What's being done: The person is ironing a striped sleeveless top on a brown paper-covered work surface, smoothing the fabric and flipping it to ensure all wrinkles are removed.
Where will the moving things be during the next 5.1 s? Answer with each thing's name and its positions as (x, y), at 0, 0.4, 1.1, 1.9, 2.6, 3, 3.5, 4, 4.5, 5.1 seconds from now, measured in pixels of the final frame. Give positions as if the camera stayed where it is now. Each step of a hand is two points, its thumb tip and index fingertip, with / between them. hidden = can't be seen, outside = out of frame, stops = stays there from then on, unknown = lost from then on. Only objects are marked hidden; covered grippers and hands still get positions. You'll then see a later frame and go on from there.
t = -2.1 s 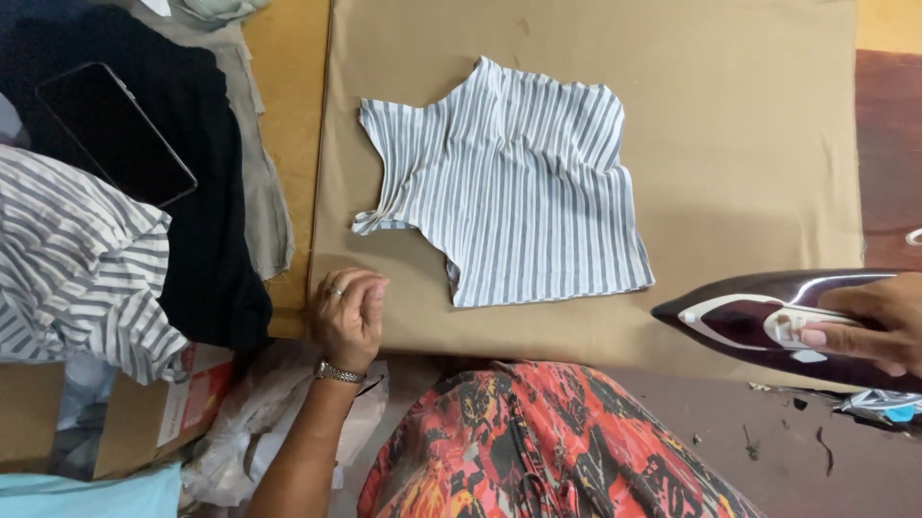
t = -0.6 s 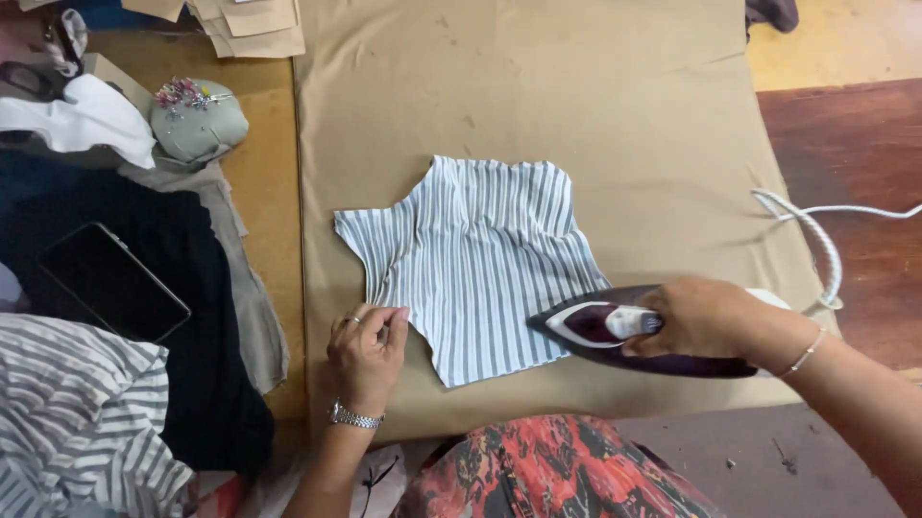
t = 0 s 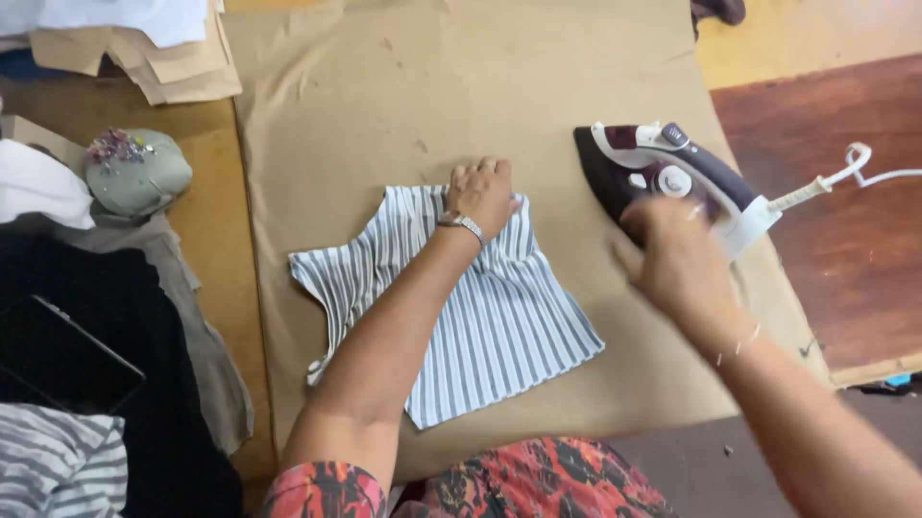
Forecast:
striped sleeveless top: (468, 299) (456, 304) (409, 133) (453, 277) (457, 281) (451, 278) (433, 291) (443, 292) (470, 275) (470, 262)
purple and white steam iron: (670, 190) (670, 190) (670, 190) (670, 190) (669, 185) (640, 254) (439, 230) (461, 252) (578, 307) (511, 185)
left hand: (519, 198)/(506, 178) (454, 174)/(454, 171) (69, 11)/(79, 15) (382, 395)/(405, 384) (322, 300)/(328, 303) (350, 257)/(345, 274) (343, 266)/(338, 273) (351, 240)/(338, 239) (473, 135)/(477, 126) (452, 106)/(462, 101)
right hand: (614, 236)/(634, 213) (573, 339)/(581, 323) outside (585, 339)/(570, 321) (643, 153)/(687, 118) (624, 228)/(651, 197) (399, 208)/(435, 183) (419, 227)/(454, 203) (549, 293)/(579, 266) (491, 166)/(519, 143)

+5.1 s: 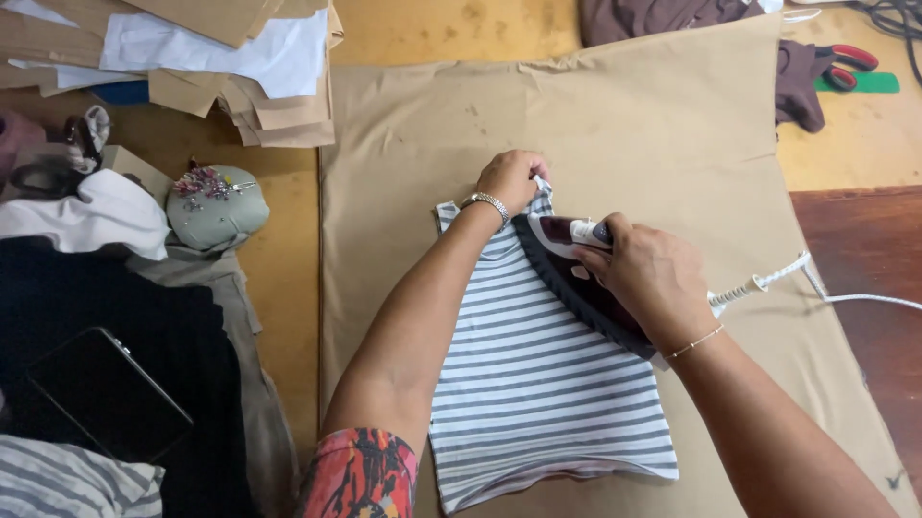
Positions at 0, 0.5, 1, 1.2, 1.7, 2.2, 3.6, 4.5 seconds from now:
striped sleeveless top: (536, 345) (531, 347) (534, 347) (531, 358) (521, 355) (512, 359) (511, 352) (520, 391)
purple and white steam iron: (598, 279) (606, 318) (591, 264) (583, 242) (560, 321) (522, 295) (509, 386) (507, 400)
left hand: (535, 186)/(546, 183) (515, 184)/(520, 184) (518, 184)/(517, 178) (477, 223)/(456, 194) (443, 199)/(432, 200) (435, 329)/(425, 314) (397, 388)/(397, 380) outside
right hand: (583, 259)/(614, 240) (587, 294)/(619, 282) (569, 235)/(611, 229) (561, 208)/(600, 198) (535, 306)/(571, 282) (493, 269)/(533, 250) (477, 384)/(512, 347) (476, 399)/(511, 358)

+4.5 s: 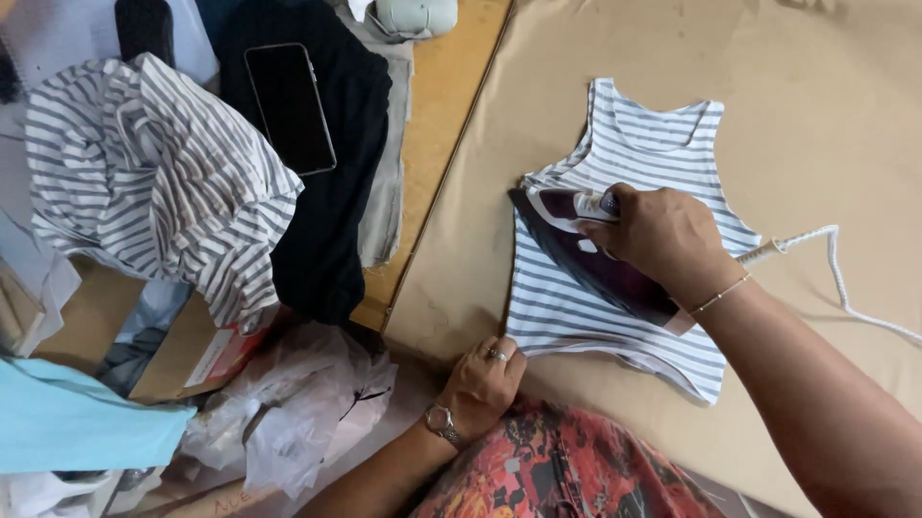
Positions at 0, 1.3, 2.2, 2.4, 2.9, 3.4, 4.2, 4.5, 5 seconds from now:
purple and white steam iron: (605, 250) (674, 336) (758, 244) (715, 304) (749, 390) (781, 364) (792, 369) stops
left hand: (506, 348)/(511, 366) (523, 349)/(524, 353) (710, 391)/(703, 395) (707, 406)/(703, 404) (564, 341)/(574, 338) (593, 336)/(603, 339) (633, 351)/(629, 349) (627, 355)/(631, 352) (636, 377)/(632, 371)
right hand: (583, 233)/(628, 215) (659, 315)/(688, 307) (761, 211)/(797, 205) (721, 292)/(741, 265) (748, 406)/(759, 359) (737, 364)/(770, 314) (677, 391)/(677, 384) (669, 386)/(674, 386) (696, 408)/(691, 397)

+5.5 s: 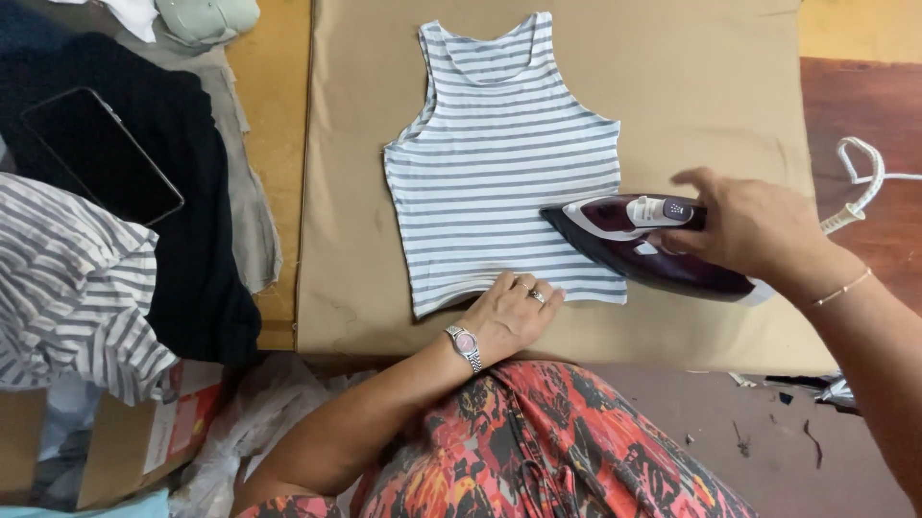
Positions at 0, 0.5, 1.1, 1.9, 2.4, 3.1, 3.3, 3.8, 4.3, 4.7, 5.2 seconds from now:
striped sleeveless top: (506, 170) (505, 169) (505, 169) (508, 167) (508, 167) (508, 167) (508, 167) (508, 167) (511, 186) (579, 118) (558, 101)
purple and white steam iron: (674, 245) (654, 293) (585, 290) (504, 288) (495, 282) (538, 285) (616, 279) (745, 153) (772, 132) stops
left hand: (532, 306)/(557, 288) (466, 293)/(476, 287) (410, 310)/(411, 324) (391, 347)/(404, 336) (435, 343)/(444, 336) (456, 337)/(468, 321) (460, 324)/(458, 301) (462, 313)/(458, 303) (548, 87)/(576, 88) (483, 3)/(494, 15) (373, 110)/(379, 114)
right hand: (657, 240)/(688, 181) (647, 304)/(651, 257) (567, 310)/(574, 266) (479, 304)/(482, 255) (476, 298)/(496, 263) (523, 292)/(551, 266) (595, 275)/(615, 248) (742, 127)/(799, 86) (613, 286)/(620, 284) (737, 152)/(742, 159) (696, 235)/(701, 232)

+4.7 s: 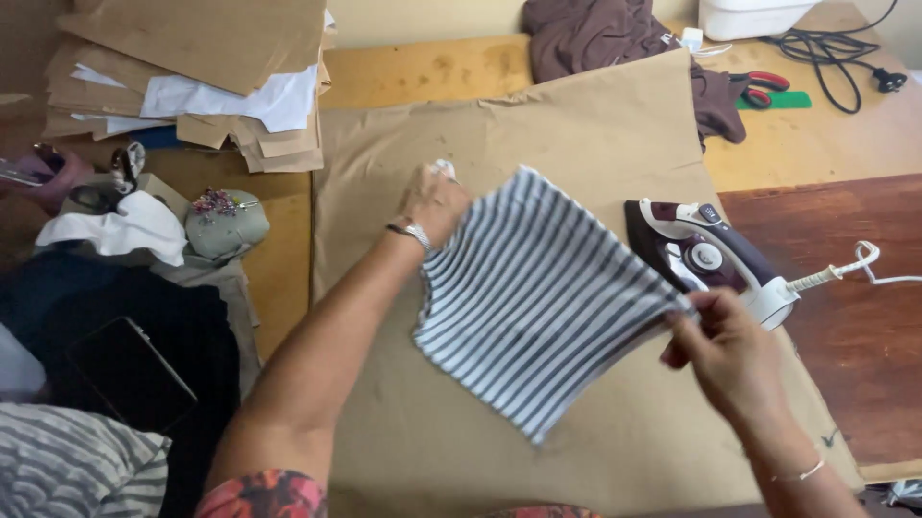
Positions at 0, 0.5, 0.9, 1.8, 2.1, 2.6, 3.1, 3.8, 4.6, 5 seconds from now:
striped sleeveless top: (536, 288) (511, 291) (501, 360) (514, 360) (502, 360) (511, 362) (511, 365) (477, 372) (490, 369) (508, 361)
purple and white steam iron: (709, 262) (709, 262) (709, 262) (678, 301) (581, 406) (587, 345) (604, 313) (505, 312) (478, 368) (480, 368)
left hand: (444, 204)/(455, 210) (359, 320)/(364, 323) (453, 417)/(446, 377) (444, 289)/(437, 282) (489, 261)/(476, 252) (480, 258)/(472, 254) (474, 256)/(469, 251) (353, 402)/(334, 402) (377, 376)/(365, 380) (381, 316)/(369, 319)
right hand: (671, 311)/(677, 315) (664, 379)/(667, 377) (584, 404)/(575, 370) (653, 263)/(687, 255) (562, 393)/(581, 358) (567, 337)/(586, 305) (587, 302)/(597, 268) (494, 322)/(491, 281) (453, 358)/(470, 322) (451, 359)/(475, 329)

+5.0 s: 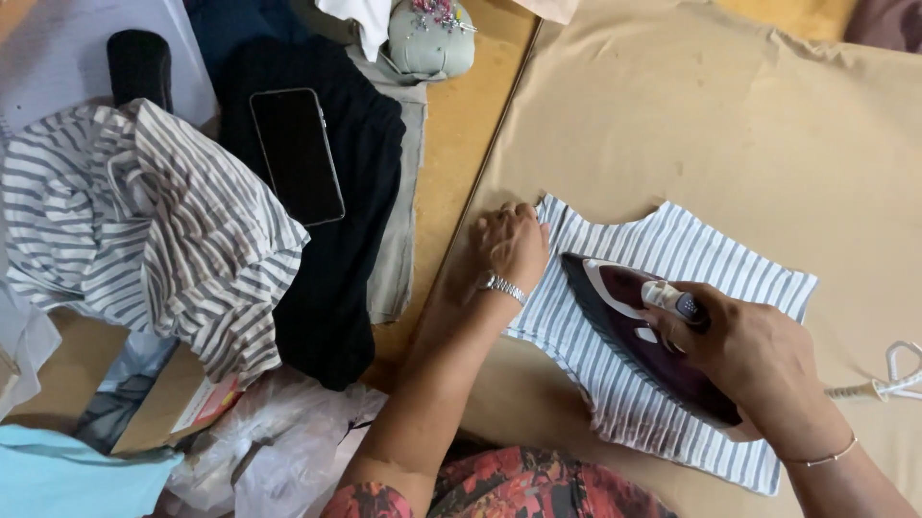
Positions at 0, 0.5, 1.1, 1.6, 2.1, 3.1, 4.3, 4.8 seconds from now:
striped sleeveless top: (663, 338) (652, 345) (654, 364) (655, 342) (662, 336) (673, 331) (686, 337) (680, 273)
purple and white steam iron: (666, 338) (607, 264) (598, 301) (581, 318) (576, 332) (627, 370) outside outside
left hand: (547, 224)/(530, 220) (517, 224)/(512, 225) (499, 305)/(486, 306) (487, 326)/(478, 320) (515, 378)/(512, 364) (523, 372)/(506, 344) (526, 319)/(533, 327) (554, 202)/(563, 200)
right hand: (652, 317)/(680, 297) (597, 237)/(627, 225) (592, 291)/(603, 255) (560, 321)/(570, 283) (557, 333)/(569, 296) (624, 383)/(632, 335) (761, 474)/(763, 461) (808, 290)/(827, 277)

